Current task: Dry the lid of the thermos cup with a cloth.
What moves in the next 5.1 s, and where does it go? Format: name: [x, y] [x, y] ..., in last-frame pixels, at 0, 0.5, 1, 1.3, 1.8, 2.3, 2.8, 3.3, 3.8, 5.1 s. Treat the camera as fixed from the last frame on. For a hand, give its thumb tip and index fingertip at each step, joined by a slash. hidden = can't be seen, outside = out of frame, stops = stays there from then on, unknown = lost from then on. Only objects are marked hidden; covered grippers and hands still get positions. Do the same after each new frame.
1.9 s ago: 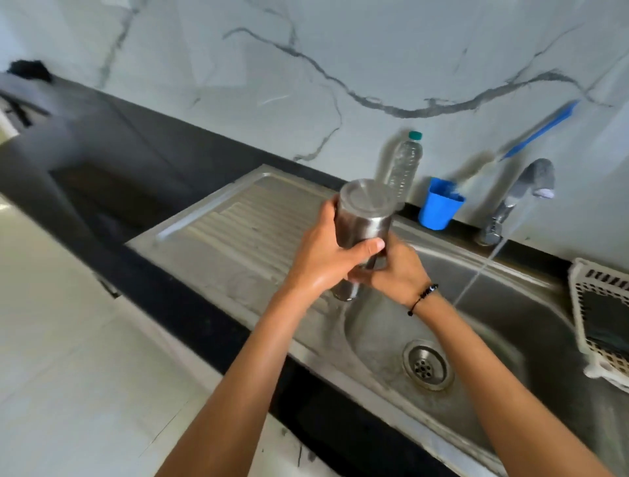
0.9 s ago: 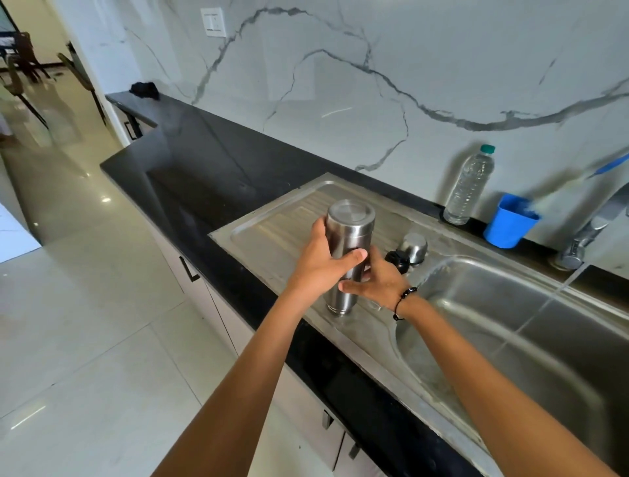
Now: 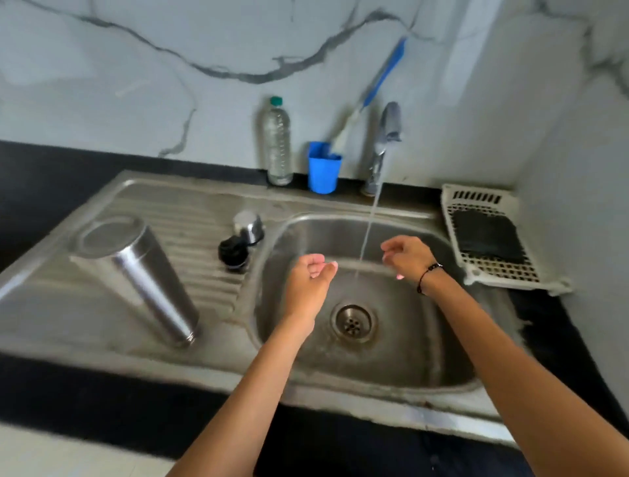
steel thermos cup lid: [249, 227] [249, 227] [249, 227] [249, 227] [249, 227] [249, 227] [249, 227] [249, 227] [249, 227] [353, 251]
dark grey cloth: [486, 235] [486, 235] [486, 235] [486, 235] [487, 231] [482, 221] [384, 217] [309, 214] [302, 230] [391, 250]
left hand: [332, 264]/[325, 259] [362, 210]/[361, 203] [363, 212]/[365, 202] [379, 244]/[377, 240] [448, 226]/[450, 224] [435, 227]/[440, 223] [327, 236]/[334, 232] [272, 216]/[295, 225] [302, 197]/[304, 206] [350, 231]/[343, 253]
right hand: [386, 259]/[379, 248] [368, 193]/[365, 175] [376, 181]/[375, 167] [388, 236]/[386, 224] [452, 234]/[476, 226] [486, 218]/[493, 215] [379, 215]/[366, 215] [317, 217]/[305, 200] [298, 249]/[291, 209] [389, 245]/[388, 228]

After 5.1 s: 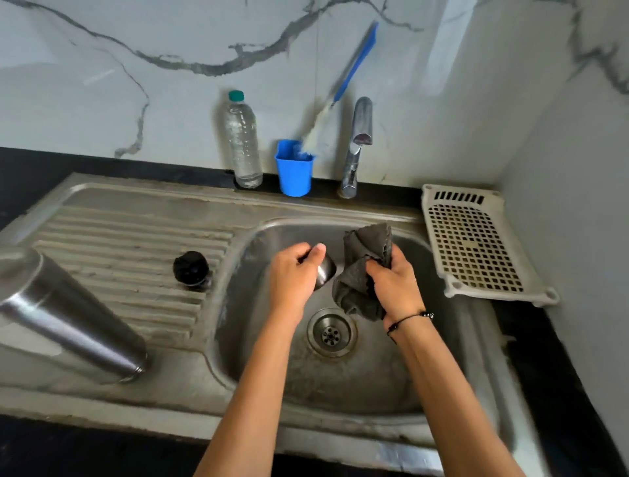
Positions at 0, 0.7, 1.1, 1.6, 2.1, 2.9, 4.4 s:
steel thermos cup lid: [320, 269] [305, 259] [320, 274] [331, 276] [313, 263] [325, 267] [324, 268]
dark grey cloth: [363, 269] [315, 259] [329, 261] [368, 288] [319, 258] [346, 285] [356, 290]
left hand: [319, 244]/[311, 270] [290, 226]/[327, 238] [278, 227]/[335, 245] [285, 229]/[335, 243] [288, 224]/[337, 237] [285, 227]/[330, 239] [294, 233]/[331, 240]
right hand: [362, 259]/[361, 241] [319, 286]/[328, 245] [327, 295]/[336, 251] [322, 275]/[325, 284] [313, 288]/[324, 249] [310, 287]/[321, 273] [312, 269]/[315, 279]

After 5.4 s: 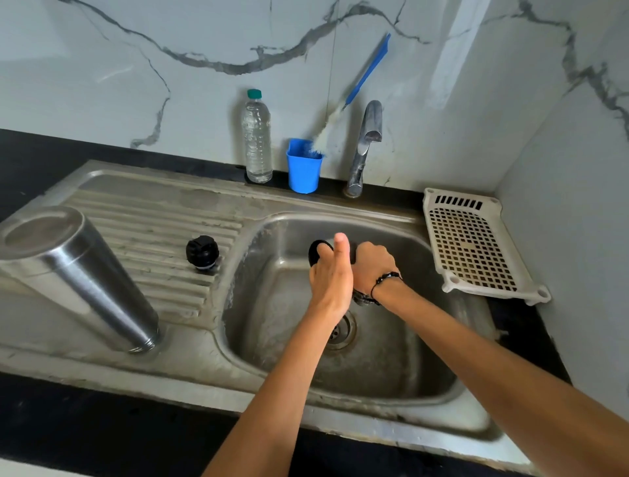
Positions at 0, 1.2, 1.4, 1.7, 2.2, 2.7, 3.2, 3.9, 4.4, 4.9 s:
steel thermos cup lid: [322, 254] [323, 242] [341, 238] [370, 231] [335, 244] [350, 240] [337, 247] [320, 250] [261, 233] [229, 221]
dark grey cloth: [360, 293] [358, 238] [339, 260] [378, 257] [343, 230] [358, 227] [360, 247] [343, 258] [296, 261] [260, 237]
left hand: [334, 227]/[330, 238] [346, 206]/[346, 216] [317, 198]/[360, 221] [305, 187]/[348, 208] [358, 194]/[383, 231] [322, 189]/[358, 211] [286, 199]/[340, 222] [296, 221]/[322, 230] [236, 228]/[257, 221] [214, 233]/[197, 219]
right hand: [341, 263]/[355, 272] [349, 219]/[326, 218] [348, 230]/[319, 220] [372, 218]/[349, 220] [369, 228]/[345, 226] [374, 225]/[356, 216] [355, 222]/[330, 220] [337, 232]/[326, 235] [262, 251]/[260, 210] [229, 230]/[237, 209]

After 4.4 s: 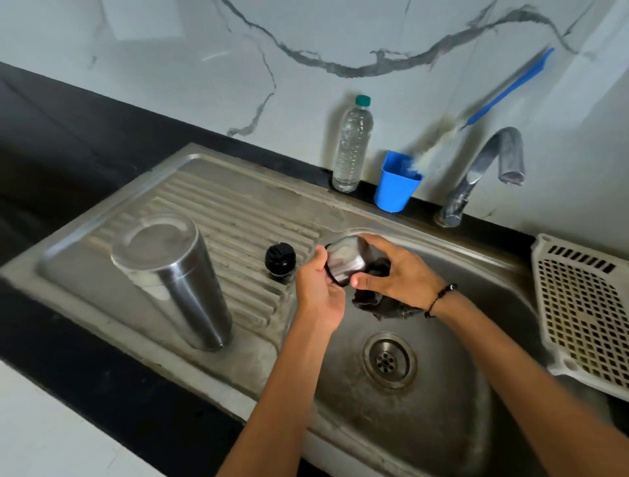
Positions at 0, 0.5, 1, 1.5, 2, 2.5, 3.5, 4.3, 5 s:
steel thermos cup lid: [349, 259] [311, 231] stops
black thermos stopper: [280, 260] [280, 260] [285, 254] [371, 319] [405, 319] [404, 316] [406, 307] stops
dark grey cloth: [382, 299] [339, 254] [342, 256] [433, 337] [439, 338] [422, 318] [428, 328] [419, 305] [425, 317]
left hand: [323, 247]/[346, 244] [297, 245]/[283, 227] [297, 256]/[270, 234] [394, 310]/[375, 315] [406, 293]/[412, 318] [396, 286]/[406, 313] [412, 278]/[403, 295] [403, 279]/[419, 309] [409, 283]/[418, 306]
right hand: [348, 281]/[351, 233] [310, 241]/[320, 219] [312, 240]/[331, 212] [416, 306]/[421, 305] [441, 327]/[459, 305] [418, 331]/[423, 307] [433, 284]/[419, 301] [442, 281]/[417, 278] [442, 299]/[424, 292]

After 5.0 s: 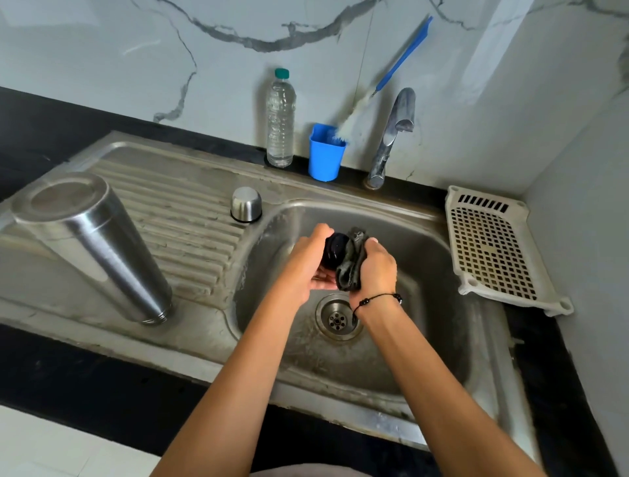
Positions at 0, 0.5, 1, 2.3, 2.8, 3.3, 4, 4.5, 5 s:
black thermos stopper: [334, 251] [312, 260] [317, 248] [324, 262] [327, 258] [327, 255] [325, 262] [335, 260] [329, 254]
dark grey cloth: [353, 260] [321, 254] [323, 250] [348, 279] [347, 281] [331, 257] [351, 261] [356, 282] [345, 273]
left hand: [333, 230]/[343, 249] [322, 225]/[338, 243] [309, 235]/[327, 242] [312, 234]/[316, 258] [326, 228]/[317, 254] [319, 219]/[322, 243] [304, 225]/[312, 254] [328, 215]/[331, 254] [315, 224]/[328, 243]
right hand: [365, 242]/[349, 238] [311, 285]/[317, 224] [314, 266]/[325, 229] [315, 278]/[316, 271] [314, 288]/[317, 280] [330, 277]/[340, 237] [321, 276]/[343, 228] [323, 289]/[332, 279] [318, 282]/[328, 265]

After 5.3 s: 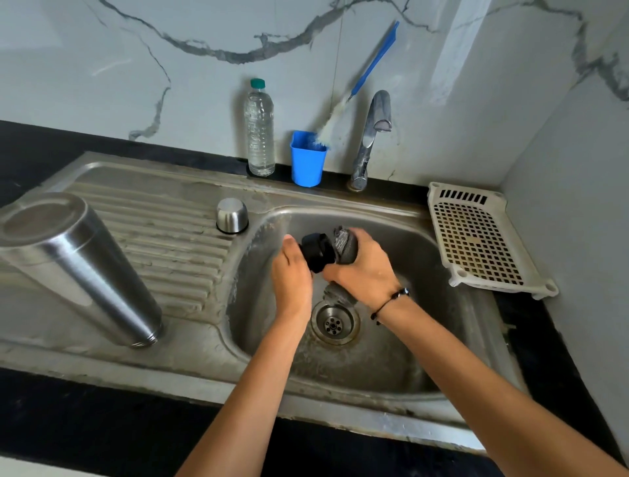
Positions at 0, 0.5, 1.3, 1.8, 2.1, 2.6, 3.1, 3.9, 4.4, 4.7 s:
black thermos stopper: [316, 252] [322, 265] [320, 253] [316, 258] [316, 253] [315, 271] [323, 269] [219, 254] [198, 249] [191, 245]
dark grey cloth: [343, 258] [342, 281] [354, 260] [332, 273] [332, 273] [324, 280] [332, 270] [299, 281] [248, 261] [249, 255]
left hand: [287, 235]/[311, 257] [299, 241]/[318, 267] [336, 269]/[321, 240] [328, 240]/[323, 245] [320, 236]/[319, 237] [321, 238]/[312, 268] [325, 231]/[316, 273] [232, 256]/[213, 231] [209, 248]/[189, 228] [220, 244]/[183, 218]
right hand: [323, 272]/[330, 241] [322, 291]/[327, 282] [329, 254]/[338, 245] [312, 289]/[331, 254] [312, 271]/[333, 267] [318, 279]/[325, 264] [332, 280]/[337, 263] [282, 269]/[275, 272] [239, 251]/[228, 246] [240, 242]/[229, 237]

